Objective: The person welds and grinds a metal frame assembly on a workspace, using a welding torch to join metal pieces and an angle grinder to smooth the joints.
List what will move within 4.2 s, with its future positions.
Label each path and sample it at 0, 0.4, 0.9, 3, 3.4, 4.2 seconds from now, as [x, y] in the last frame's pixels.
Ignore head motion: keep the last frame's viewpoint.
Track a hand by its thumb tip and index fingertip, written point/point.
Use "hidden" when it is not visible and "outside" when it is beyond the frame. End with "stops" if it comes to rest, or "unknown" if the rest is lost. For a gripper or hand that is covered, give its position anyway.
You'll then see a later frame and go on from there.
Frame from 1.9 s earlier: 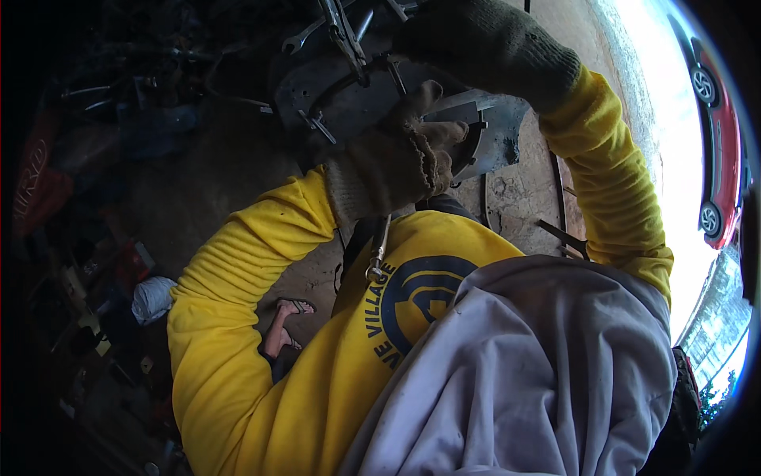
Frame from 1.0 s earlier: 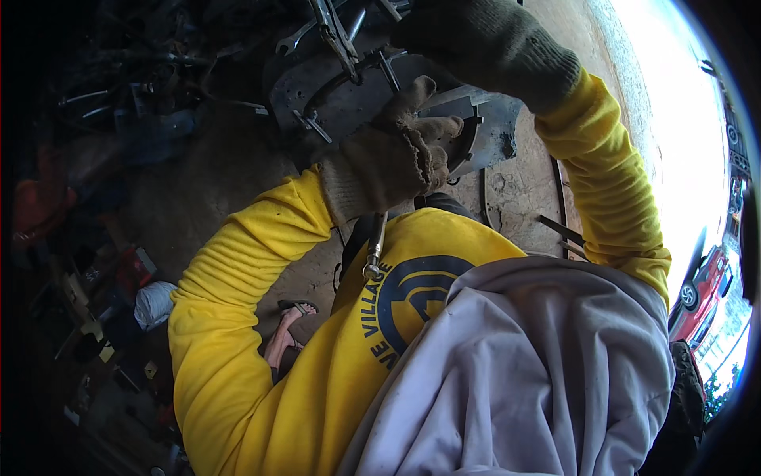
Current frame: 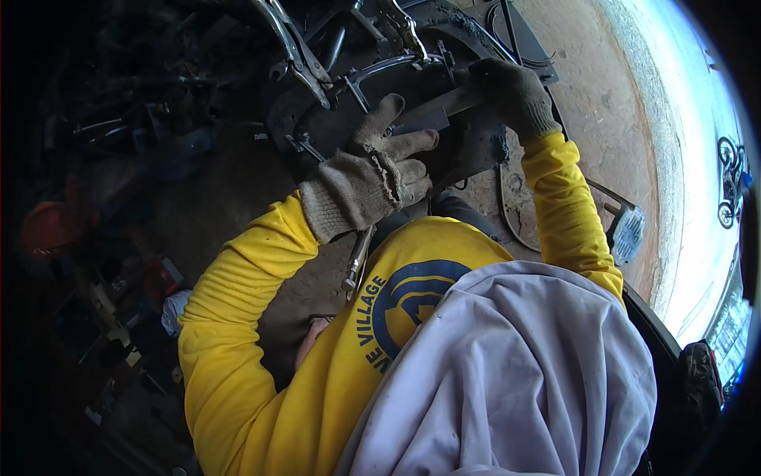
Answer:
orange angle grinder: hidden hidden hidden [457, 130] [499, 145] [622, 131]
thin curved metal rod: hidden [476, 75] [486, 116] hidden hidden hidden
left hand: [413, 174]/[444, 160] [403, 204]/[419, 198] [475, 225]/[495, 210] [516, 215]/[525, 190] [506, 222]/[505, 204] [632, 184]/[621, 150]
right hand: [479, 79]/[474, 68] [486, 92]/[473, 79] [491, 154]/[467, 146] [465, 162]/[468, 154] [511, 206]/[511, 197] [588, 224]/[582, 191]

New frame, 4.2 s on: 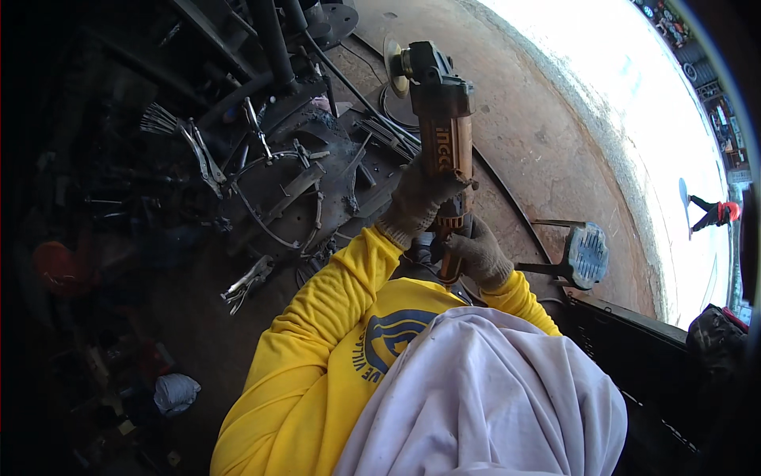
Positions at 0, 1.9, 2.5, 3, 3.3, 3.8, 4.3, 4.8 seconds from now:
orange angle grinder: [444, 140] [448, 141] [435, 159] [431, 160] stops
left hand: [465, 180]/[456, 157] [357, 169]/[348, 159] [352, 178]/[351, 163] stops
right hand: [444, 239]/[438, 214] [433, 131]/[432, 118] [421, 170]/[421, 138] stops

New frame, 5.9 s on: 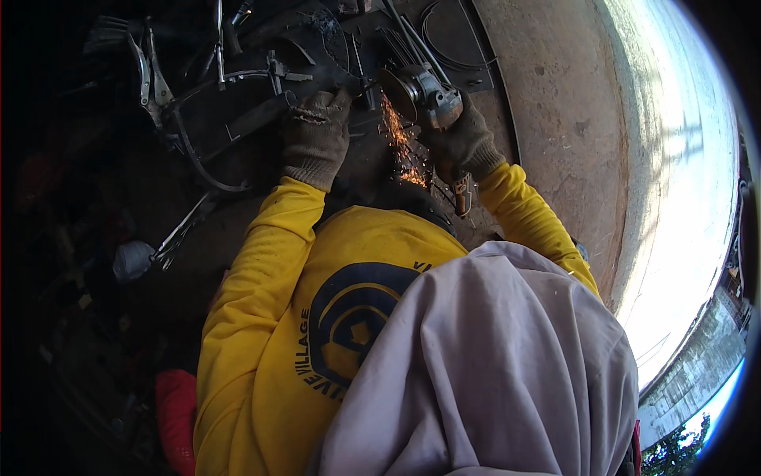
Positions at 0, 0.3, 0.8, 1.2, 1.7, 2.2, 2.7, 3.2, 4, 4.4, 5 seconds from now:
orange angle grinder: [444, 127] [442, 128] [443, 130] [443, 127] [445, 130] [459, 120] [448, 127] [446, 125] [444, 121] stops
right hand: [420, 133]/[444, 91] [418, 131]/[444, 91] [419, 138]/[444, 96] [419, 134]/[444, 92] [419, 135]/[443, 95] [434, 115]/[456, 83] [426, 135]/[447, 91] [421, 133]/[445, 87] [418, 129]/[444, 82] stops

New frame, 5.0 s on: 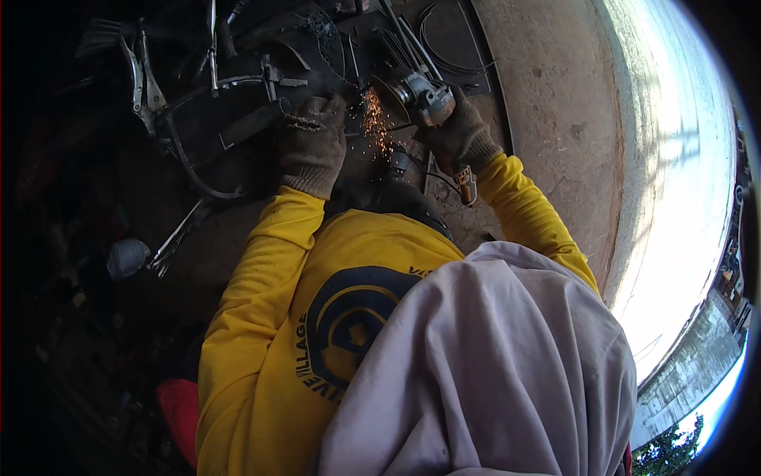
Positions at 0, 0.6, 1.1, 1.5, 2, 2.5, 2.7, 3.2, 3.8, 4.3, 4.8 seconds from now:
orange angle grinder: [439, 124] [457, 131] [465, 136] [455, 140] [433, 110] [428, 109] [428, 111] [427, 114] [430, 116] [431, 115] [468, 125]
thin curved metal rod: [354, 94] [318, 75] [254, 117] [253, 109] [301, 67] [315, 74] [314, 70] [312, 78] [319, 79] [322, 80] [317, 89]
left hand: [335, 118]/[336, 96] [315, 100]/[314, 77] [192, 81]/[204, 76] [200, 77]/[211, 70] [255, 33]/[264, 36] [261, 37]/[272, 43] [257, 37]/[270, 45] [260, 43]/[268, 48] [269, 44]/[271, 60] [268, 49]/[274, 65] [295, 42]/[294, 40]
right hand: [416, 132]/[440, 83] [440, 123]/[458, 100] [450, 123]/[465, 105] [433, 136]/[464, 104] [407, 128]/[457, 87] [402, 128]/[453, 86] unknown

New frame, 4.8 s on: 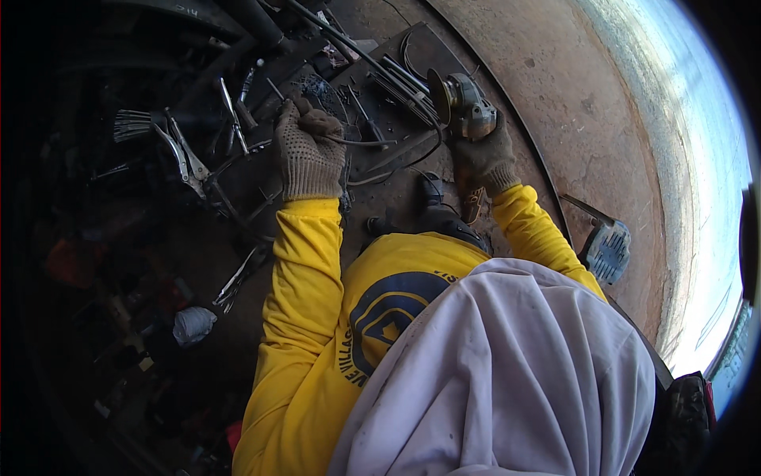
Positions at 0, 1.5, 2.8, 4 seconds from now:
orange angle grinder: [468, 131] [379, 193] [417, 188] hidden
thin curved metal rod: [329, 137] hidden [305, 317] [223, 239]
left hand: [299, 104]/[298, 102] [394, 244]/[383, 237] [299, 307]/[301, 304] [192, 242]/[190, 229]
right hand: [449, 135]/[481, 105] [356, 189]/[382, 175] [367, 152]/[382, 137] [265, 248]/[261, 234]

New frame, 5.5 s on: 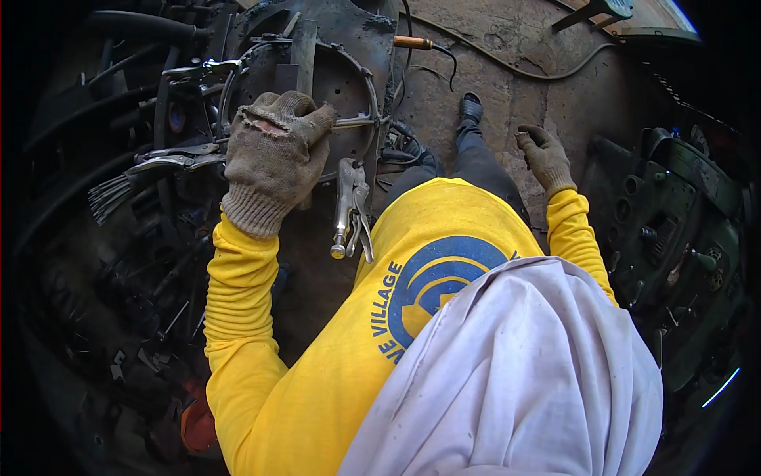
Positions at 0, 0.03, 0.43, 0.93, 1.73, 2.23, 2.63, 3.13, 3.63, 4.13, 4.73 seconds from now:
thin curved metal rod: [323, 121] [323, 121] [322, 120] [323, 122] [323, 121] [324, 121] [322, 122] [302, 127] [300, 123] stops
left hand: [318, 135]/[330, 111] [319, 136]/[330, 111] [320, 135]/[332, 109] [327, 131]/[335, 111] [337, 128]/[342, 108] [337, 130]/[344, 107] [331, 137]/[341, 112] [310, 138]/[299, 102] [235, 146]/[253, 111] [264, 135]/[270, 105] [341, 137]/[349, 113]
right hand: [519, 135]/[519, 131] [519, 134]/[519, 131] [516, 133]/[517, 130] [505, 139]/[507, 134] [381, 126]/[372, 110] [379, 128]/[369, 113] [378, 130]/[369, 112] [381, 126]/[375, 113] stops

